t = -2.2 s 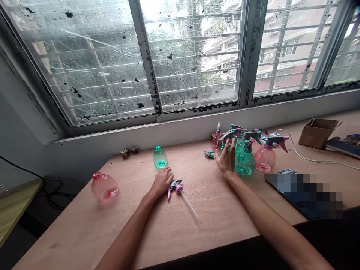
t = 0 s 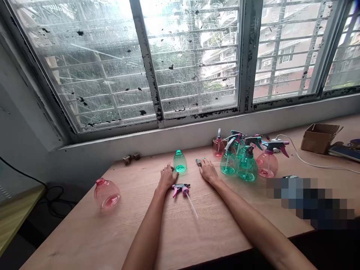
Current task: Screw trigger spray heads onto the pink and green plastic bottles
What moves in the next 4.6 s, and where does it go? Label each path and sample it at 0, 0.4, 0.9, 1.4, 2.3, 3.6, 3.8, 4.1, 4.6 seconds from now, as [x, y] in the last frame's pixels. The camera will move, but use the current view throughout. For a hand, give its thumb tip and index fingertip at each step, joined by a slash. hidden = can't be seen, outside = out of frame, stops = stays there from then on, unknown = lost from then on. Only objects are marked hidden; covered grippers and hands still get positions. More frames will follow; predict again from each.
green plastic bottle: [180, 162] [180, 162] [177, 164] [176, 163] [172, 163] [183, 167] [184, 168] [183, 167] [181, 167]
green and grey trigger spray head: [199, 163] [191, 168] [192, 171] [193, 169] [201, 158] [203, 161] [201, 161] [202, 164] [200, 165]
left hand: [177, 171]/[175, 165] [181, 171]/[179, 165] [178, 170]/[175, 163] [177, 168]/[174, 161] [171, 167]/[168, 161] [183, 169]/[180, 160] [182, 169]/[180, 160] stops
right hand: [198, 165]/[199, 161] [191, 172]/[190, 166] [190, 172]/[190, 167] [191, 169]/[191, 164] [198, 160]/[192, 160] [196, 164]/[194, 164] [195, 165]/[194, 164] [194, 168]/[192, 166] [193, 168]/[192, 167]

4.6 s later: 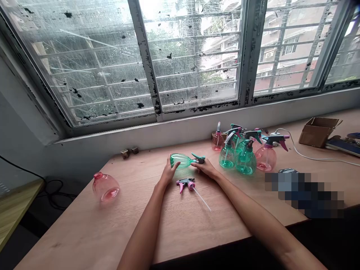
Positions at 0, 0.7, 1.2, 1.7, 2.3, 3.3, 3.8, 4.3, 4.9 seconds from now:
green and grey trigger spray head: [199, 159] [192, 164] stops
left hand: [179, 162]/[177, 156] [173, 159]/[171, 156] [167, 157]/[168, 155] [167, 157]/[168, 155] [169, 158]/[170, 155] [172, 159]/[172, 157] stops

